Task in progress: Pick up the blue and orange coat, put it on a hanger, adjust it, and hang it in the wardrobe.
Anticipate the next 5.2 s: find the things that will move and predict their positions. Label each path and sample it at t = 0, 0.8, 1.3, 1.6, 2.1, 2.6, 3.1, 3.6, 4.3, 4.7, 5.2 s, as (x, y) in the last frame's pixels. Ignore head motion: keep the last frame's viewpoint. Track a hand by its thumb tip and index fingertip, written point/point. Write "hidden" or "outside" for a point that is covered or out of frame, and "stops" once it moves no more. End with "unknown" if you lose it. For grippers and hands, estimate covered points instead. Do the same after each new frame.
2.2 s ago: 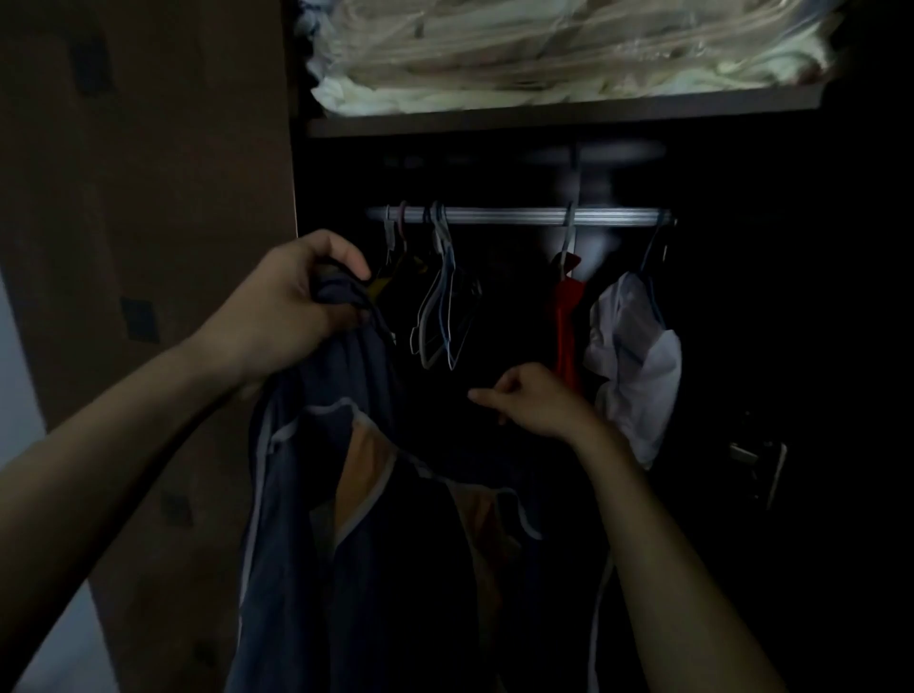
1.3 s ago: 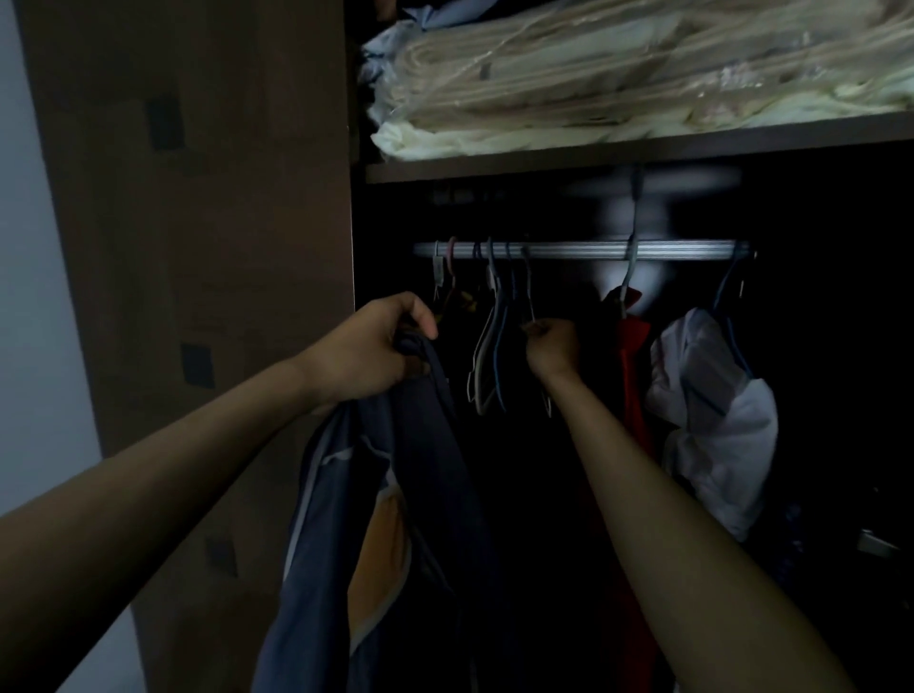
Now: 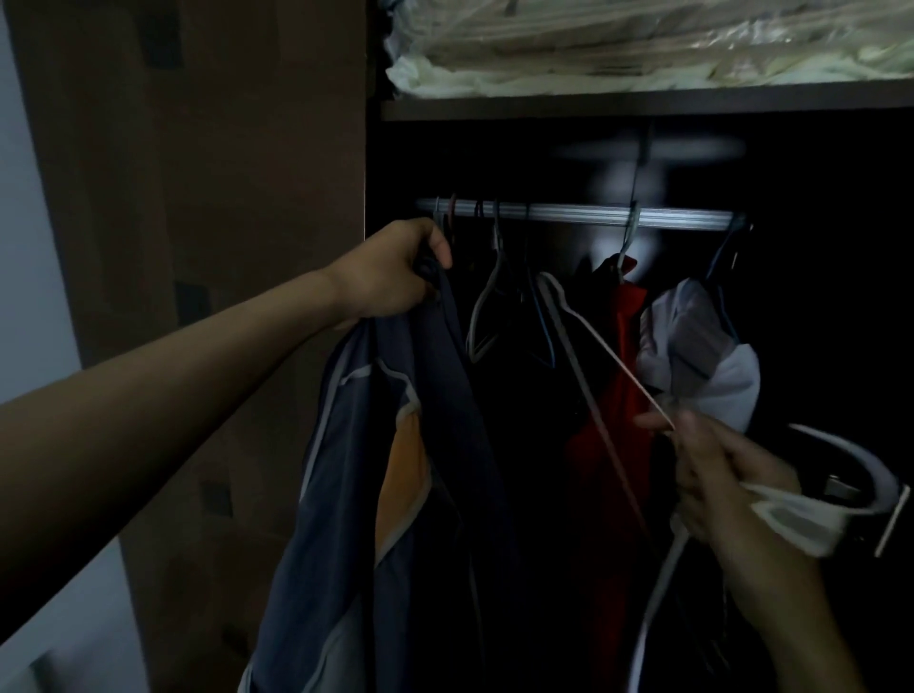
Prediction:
blue and orange coat: (393, 486) (410, 572) (501, 560) (525, 532) (523, 546) (401, 502) (418, 556) (454, 552) (483, 557) (506, 564) (470, 613)
white wire hanger with barcode tag: (664, 419) (589, 518) (700, 482) (733, 445) (701, 404) (590, 342) (500, 381) (527, 324) (589, 328) (613, 299) (600, 379)
left hand: (431, 295)/(447, 267) (524, 318)/(543, 286) (570, 376)/(565, 363) (611, 345)/(603, 265) (602, 344)/(539, 311) (504, 293)/(470, 259) (407, 349)/(386, 314) (443, 331)/(393, 368) (479, 355)/(481, 366) (504, 362)/(505, 380) (554, 404)/(503, 431)
right hand: (688, 416)/(643, 428) (525, 482)/(501, 502) (679, 413)/(645, 414) (706, 372)/(684, 386) (677, 440)/(706, 428) (568, 611)/(571, 586) (662, 367)/(629, 372) (535, 366)/(528, 343) (537, 382)/(521, 373) (543, 378)/(570, 349) (493, 458)/(501, 397)

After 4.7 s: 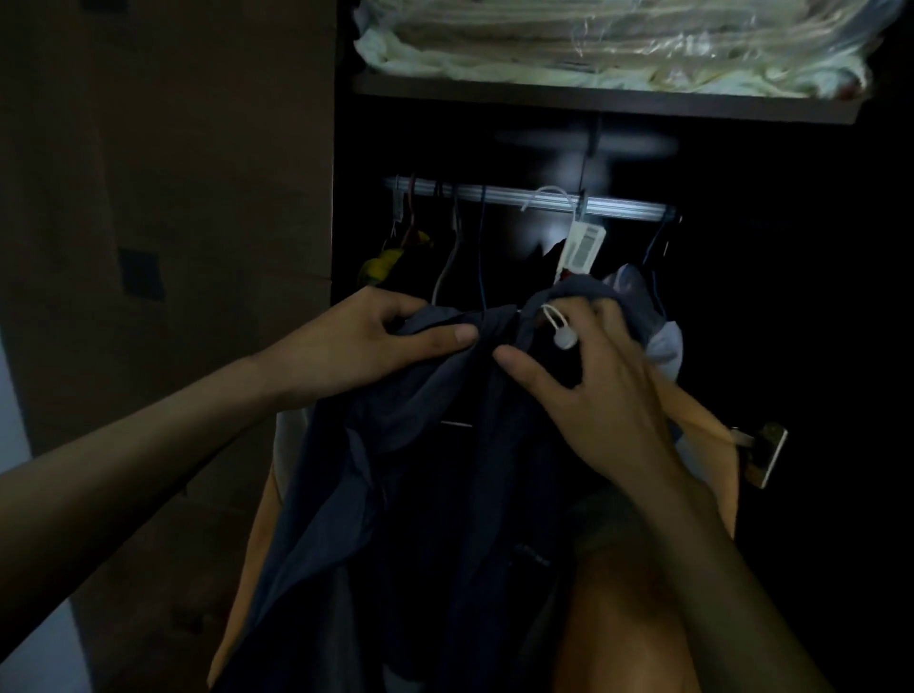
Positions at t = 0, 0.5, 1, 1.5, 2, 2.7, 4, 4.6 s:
blue and orange coat: (471, 507) (439, 552) (437, 552) (434, 573) outside hidden hidden outside
white wire hanger with barcode tag: (566, 274) (553, 346) (589, 352) (568, 387) (459, 481) hidden hidden (328, 457)
left hand: (470, 329)/(470, 347) (514, 368)/(466, 395) (425, 349)/(462, 350) (413, 479)/(379, 420) (326, 574)/(306, 484) unknown
right hand: (505, 344)/(527, 320) (460, 416)/(466, 363) (517, 370)/(501, 356) (509, 404)/(487, 381) (377, 550)/(410, 532) unknown

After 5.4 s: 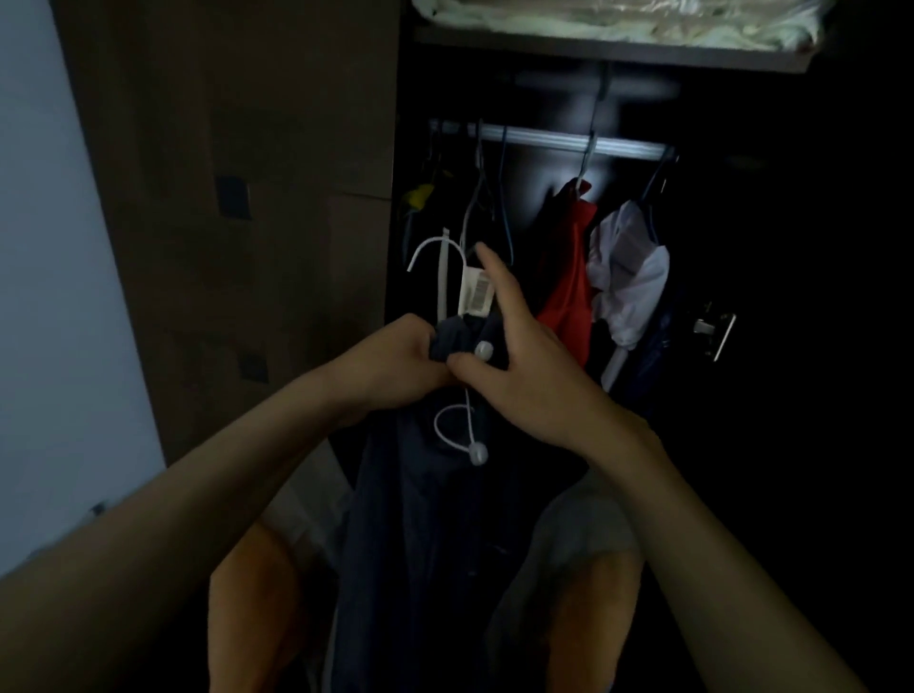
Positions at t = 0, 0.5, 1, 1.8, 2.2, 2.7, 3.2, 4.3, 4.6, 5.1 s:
blue and orange coat: (436, 529) (388, 461) (371, 405) (411, 421) (424, 425) (422, 427) (408, 442) (411, 443) (414, 447) (441, 440)
white wire hanger with barcode tag: (464, 307) (384, 200) (382, 148) (439, 222) (449, 266) (463, 232) (446, 251) (442, 282) (474, 286) (476, 282)
left hand: (477, 370)/(438, 390) (420, 262)/(409, 268) (431, 209)/(390, 217) (465, 276)/(415, 293) (424, 304)/(433, 289) (440, 286)/(420, 241) (430, 258)/(426, 267) (428, 283)/(422, 308) (457, 284)/(444, 321) (474, 306)/(466, 322)
right hand: (447, 356)/(478, 241) (393, 680)/(399, 663) (377, 584)/(377, 587) (431, 295)/(437, 282) (466, 296)/(455, 289) (455, 263)/(463, 258) (435, 296)/(448, 272) (493, 268)/(476, 293) (479, 297)/(468, 300) (490, 290)/(492, 297)

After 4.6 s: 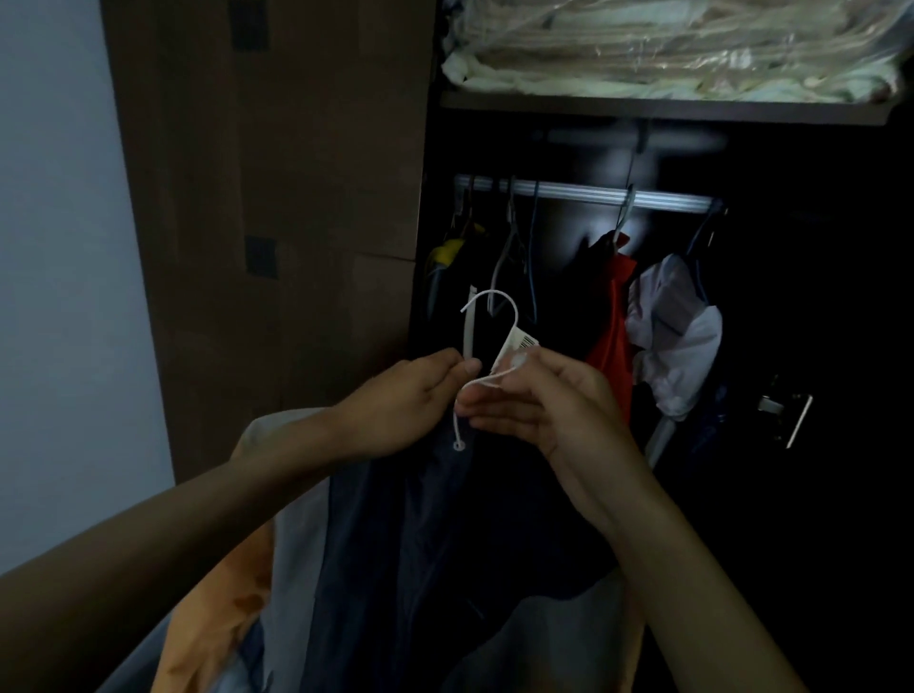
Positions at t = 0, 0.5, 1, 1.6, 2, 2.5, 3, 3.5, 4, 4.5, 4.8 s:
blue and orange coat: (421, 557) (454, 550) (468, 551) (453, 563) (456, 570) (475, 581) (469, 606) (493, 619) (507, 608) (524, 603) (514, 613)
white wire hanger with barcode tag: (497, 364) (499, 360) (518, 357) (518, 362) (512, 358) (530, 345) (537, 385) (542, 383) (546, 383) (581, 386) (575, 415)
left hand: (478, 359)/(464, 398) (497, 386)/(488, 402) (496, 390)/(495, 409) (493, 378)/(491, 398) (505, 367)/(498, 395) (517, 366)/(526, 391) (529, 388)/(528, 420) (531, 386)/(534, 420) (539, 373)/(539, 418) (550, 370)/(529, 413) (550, 386)/(527, 426)
right hand: (503, 378)/(489, 384) (515, 371)/(517, 378) (522, 364)/(517, 376) (498, 407)/(484, 354) (528, 405)/(528, 360) (537, 388)/(534, 368) (515, 439)/(520, 421) (520, 441)/(530, 416) (537, 446)/(532, 403) (604, 420)/(599, 403) (595, 475)/(592, 458)

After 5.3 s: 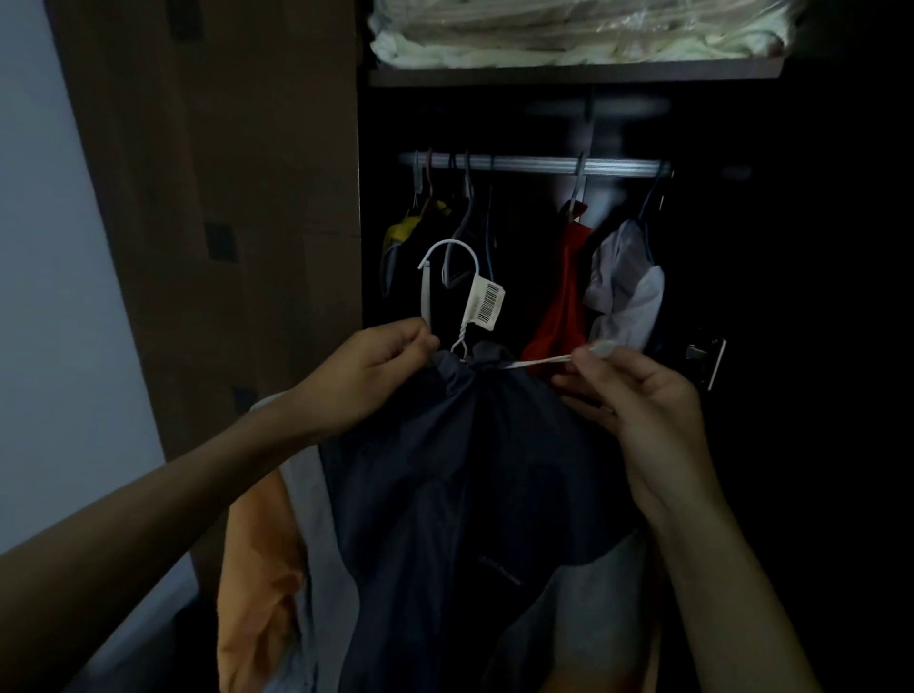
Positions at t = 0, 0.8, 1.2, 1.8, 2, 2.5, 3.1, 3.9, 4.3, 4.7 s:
blue and orange coat: (436, 529) (439, 552) (453, 558) (552, 533) (535, 509) (493, 397) (501, 350) (511, 340) (502, 344) (500, 378)
white wire hanger with barcode tag: (461, 344) (487, 367) (488, 327) (565, 230) (581, 204) (539, 165) (519, 182) (527, 198) (524, 205) (513, 208)
left hand: (437, 335)/(413, 368) (470, 369)/(453, 389) (457, 339)/(446, 353) (431, 375)/(438, 338) (458, 344)/(462, 333) (534, 228)/(540, 265) (510, 243)/(506, 228) (516, 256)/(513, 243) (508, 258)/(501, 250) (505, 295)/(495, 288)
right hand: (585, 352)/(576, 349) (470, 381)/(468, 375) (482, 341)/(483, 342) (561, 255)/(563, 258) (577, 238)/(575, 255) (539, 184)/(536, 194) (524, 192)/(524, 196) (529, 208)/(526, 213) (514, 217)/(526, 216) (535, 284)/(541, 280)

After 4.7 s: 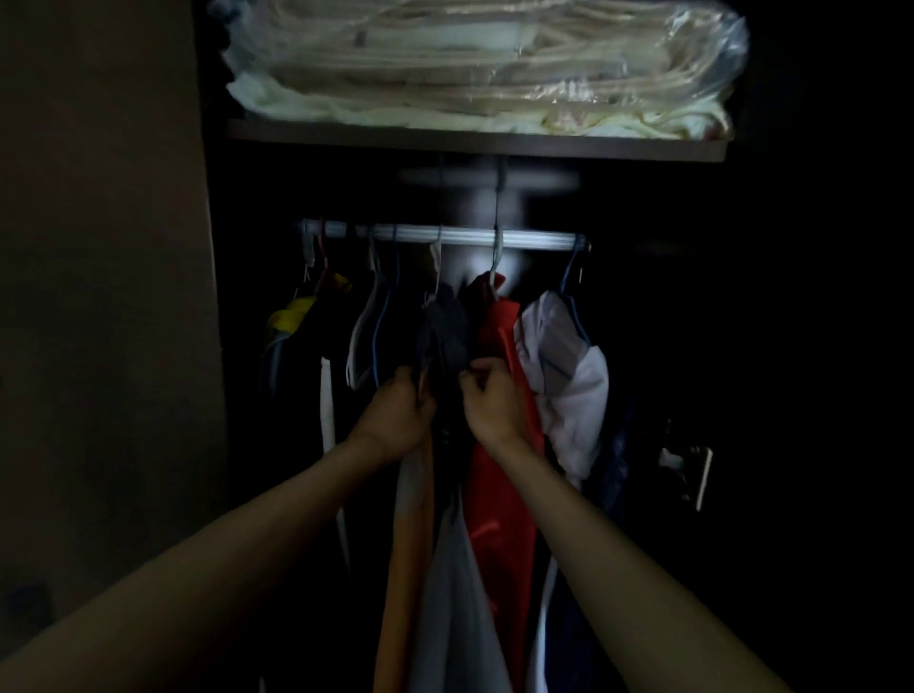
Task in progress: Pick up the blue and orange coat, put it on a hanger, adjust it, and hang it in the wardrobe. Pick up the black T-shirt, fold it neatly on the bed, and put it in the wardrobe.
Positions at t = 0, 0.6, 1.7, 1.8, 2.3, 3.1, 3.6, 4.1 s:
blue and orange coat: (436, 500) (416, 628) hidden hidden hidden hidden hidden hidden
left hand: (432, 393)/(418, 383) outside/(476, 658) unknown
right hand: (466, 376)/(471, 368) outside unknown

